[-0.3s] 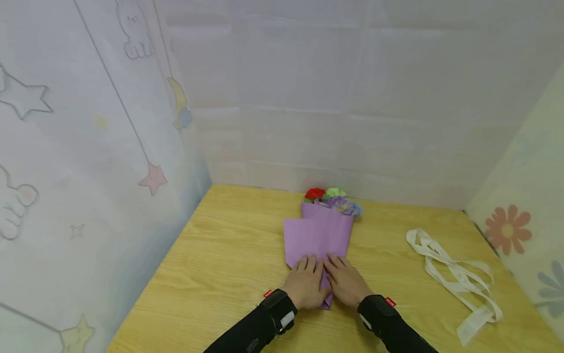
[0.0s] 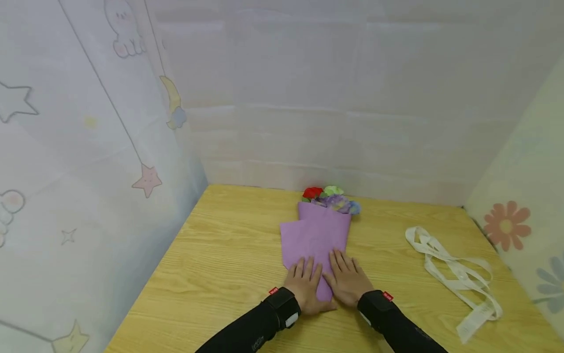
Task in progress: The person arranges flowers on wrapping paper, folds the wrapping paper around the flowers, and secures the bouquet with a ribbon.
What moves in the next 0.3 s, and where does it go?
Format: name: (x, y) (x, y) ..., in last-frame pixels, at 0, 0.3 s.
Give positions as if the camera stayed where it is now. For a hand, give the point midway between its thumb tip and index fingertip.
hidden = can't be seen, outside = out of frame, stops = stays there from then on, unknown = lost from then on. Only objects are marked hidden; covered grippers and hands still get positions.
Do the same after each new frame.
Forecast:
right hand: (334, 262) (344, 239)

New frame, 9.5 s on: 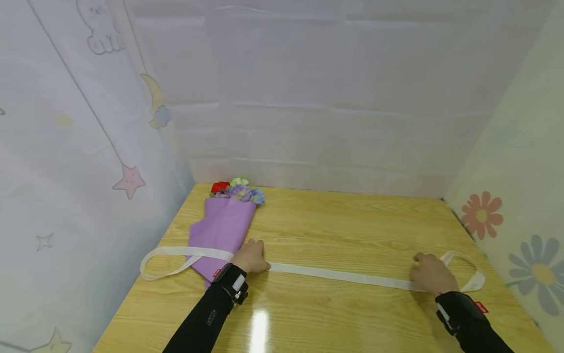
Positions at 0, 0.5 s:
right hand: (420, 270) (384, 269)

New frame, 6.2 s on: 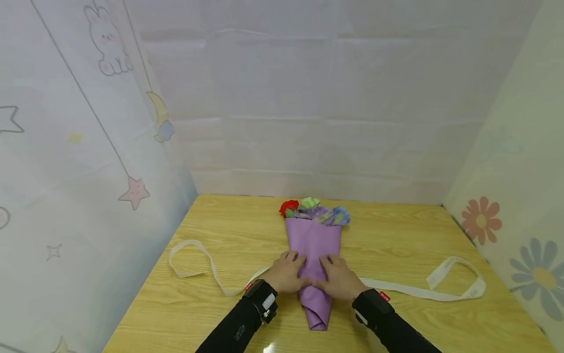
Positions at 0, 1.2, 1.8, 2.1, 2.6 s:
white ribbon: (363, 282) (345, 264) (346, 262) (344, 255) (341, 243)
left hand: (314, 270) (273, 261) (247, 260) (267, 235) (297, 217)
right hand: (324, 272) (375, 269) (404, 272) (392, 242) (381, 222)

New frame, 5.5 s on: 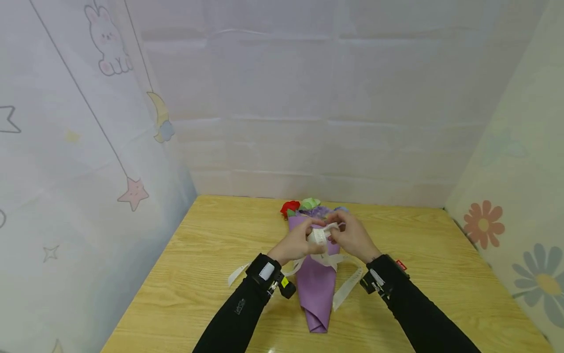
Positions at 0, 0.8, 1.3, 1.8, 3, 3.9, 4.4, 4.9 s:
white ribbon: (321, 237) (322, 240) (316, 250) (315, 254) (318, 261) (320, 271) stops
left hand: (332, 238) (307, 240) (285, 238) (273, 240) (263, 253) (244, 260) (227, 254) (273, 250)
right hand: (335, 228) (351, 234) (363, 239) (364, 255) (370, 266) (445, 269) (476, 278) unknown

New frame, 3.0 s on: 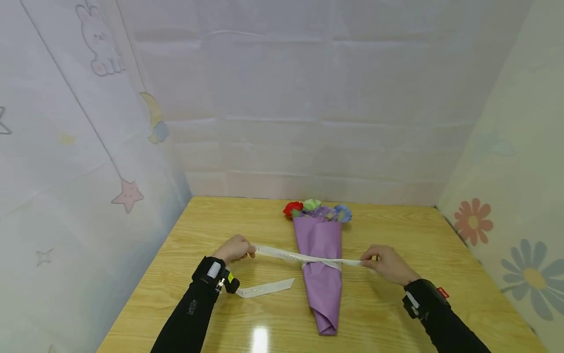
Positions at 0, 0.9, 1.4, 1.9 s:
white ribbon: (316, 260) (318, 270) stops
left hand: (261, 254) (242, 260) (224, 255) (270, 250)
right hand: (367, 264) (438, 265) (467, 274) unknown

